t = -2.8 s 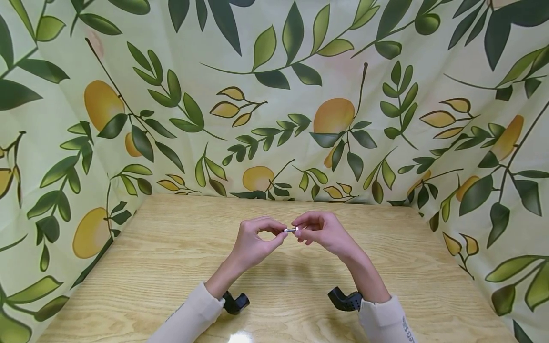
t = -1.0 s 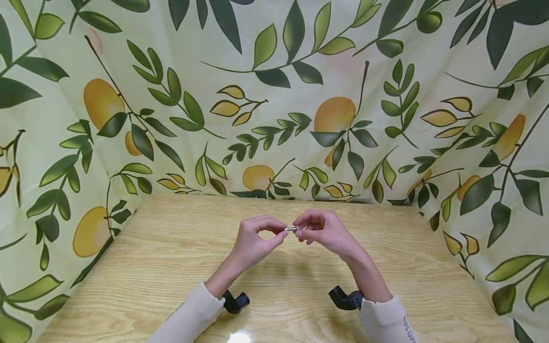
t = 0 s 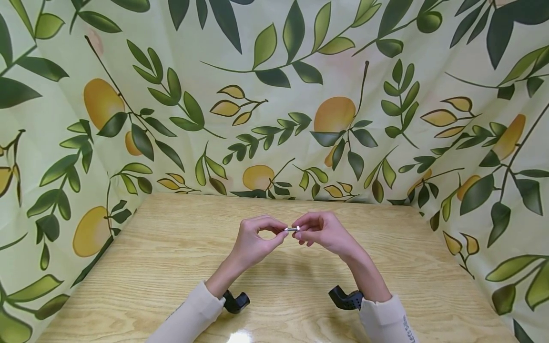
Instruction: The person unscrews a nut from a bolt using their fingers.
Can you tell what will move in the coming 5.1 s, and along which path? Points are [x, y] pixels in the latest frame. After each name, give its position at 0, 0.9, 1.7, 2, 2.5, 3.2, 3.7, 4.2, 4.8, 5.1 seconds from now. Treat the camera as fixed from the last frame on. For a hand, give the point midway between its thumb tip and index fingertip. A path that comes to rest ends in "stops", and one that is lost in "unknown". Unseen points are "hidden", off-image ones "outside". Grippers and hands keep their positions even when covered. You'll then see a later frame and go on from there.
right hand: [297, 233] [297, 229] [298, 226] [298, 229] [298, 229] [298, 229] [298, 230] [299, 228] [303, 223] [305, 222]

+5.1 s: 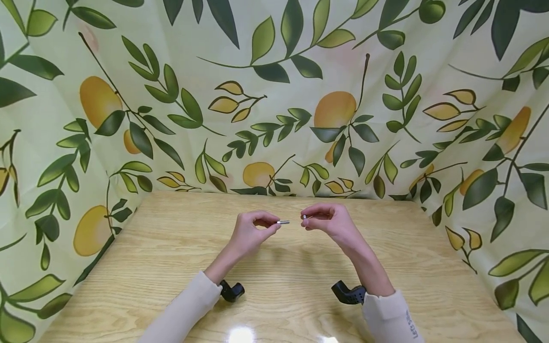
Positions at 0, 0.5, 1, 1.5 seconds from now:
silver metal bolt: [283, 222] [276, 226] stops
left hand: [283, 226] [277, 228] [273, 231] [272, 230]

